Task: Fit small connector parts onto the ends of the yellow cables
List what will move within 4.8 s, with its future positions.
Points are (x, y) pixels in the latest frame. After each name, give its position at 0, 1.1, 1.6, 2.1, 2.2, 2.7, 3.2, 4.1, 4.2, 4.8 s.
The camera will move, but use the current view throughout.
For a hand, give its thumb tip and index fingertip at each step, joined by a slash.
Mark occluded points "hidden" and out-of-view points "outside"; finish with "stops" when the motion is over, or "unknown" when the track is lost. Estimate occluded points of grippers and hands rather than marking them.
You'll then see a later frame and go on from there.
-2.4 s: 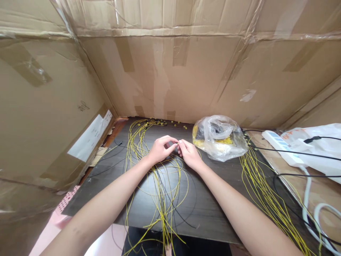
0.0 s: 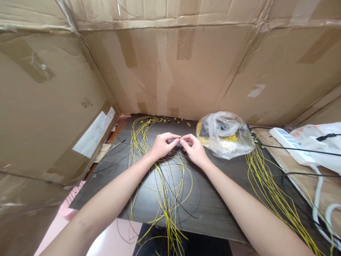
thin yellow cable: (181, 154) (181, 154) (180, 153) (181, 153) (181, 153) (181, 154) (181, 154) (189, 162) stops
right hand: (179, 141)/(181, 142) (182, 145)/(185, 144) (178, 141)/(180, 141) (179, 140)/(178, 141) (178, 140)/(178, 141) (179, 140)/(179, 141) (179, 140)/(179, 141) (218, 128)/(222, 125) (220, 128)/(221, 124) (222, 128)/(222, 127)

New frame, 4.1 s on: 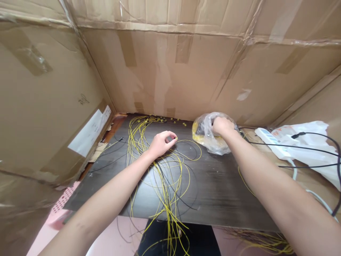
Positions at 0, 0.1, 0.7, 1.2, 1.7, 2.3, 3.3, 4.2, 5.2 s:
right hand: (212, 127)/(215, 124) (214, 127)/(214, 124) (215, 127)/(215, 126) (182, 135)/(183, 135) (177, 140)/(179, 139) stops

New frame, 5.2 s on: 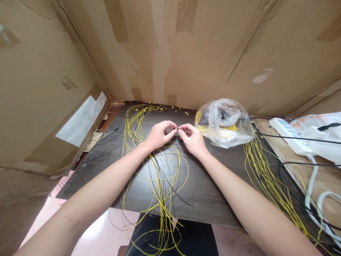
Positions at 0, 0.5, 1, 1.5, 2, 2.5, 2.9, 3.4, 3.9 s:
small black connector part: (177, 129) (177, 130) (177, 129) (177, 129) (177, 129) (177, 129) (177, 130) (199, 113) (239, 108)
right hand: (178, 130)/(177, 131) (177, 130)/(177, 131) (177, 130)/(177, 130) (177, 131)/(177, 130) (177, 131)/(177, 130) (177, 131)/(177, 130) (177, 131)/(177, 131) (202, 115)/(198, 114) (242, 114)/(237, 109)

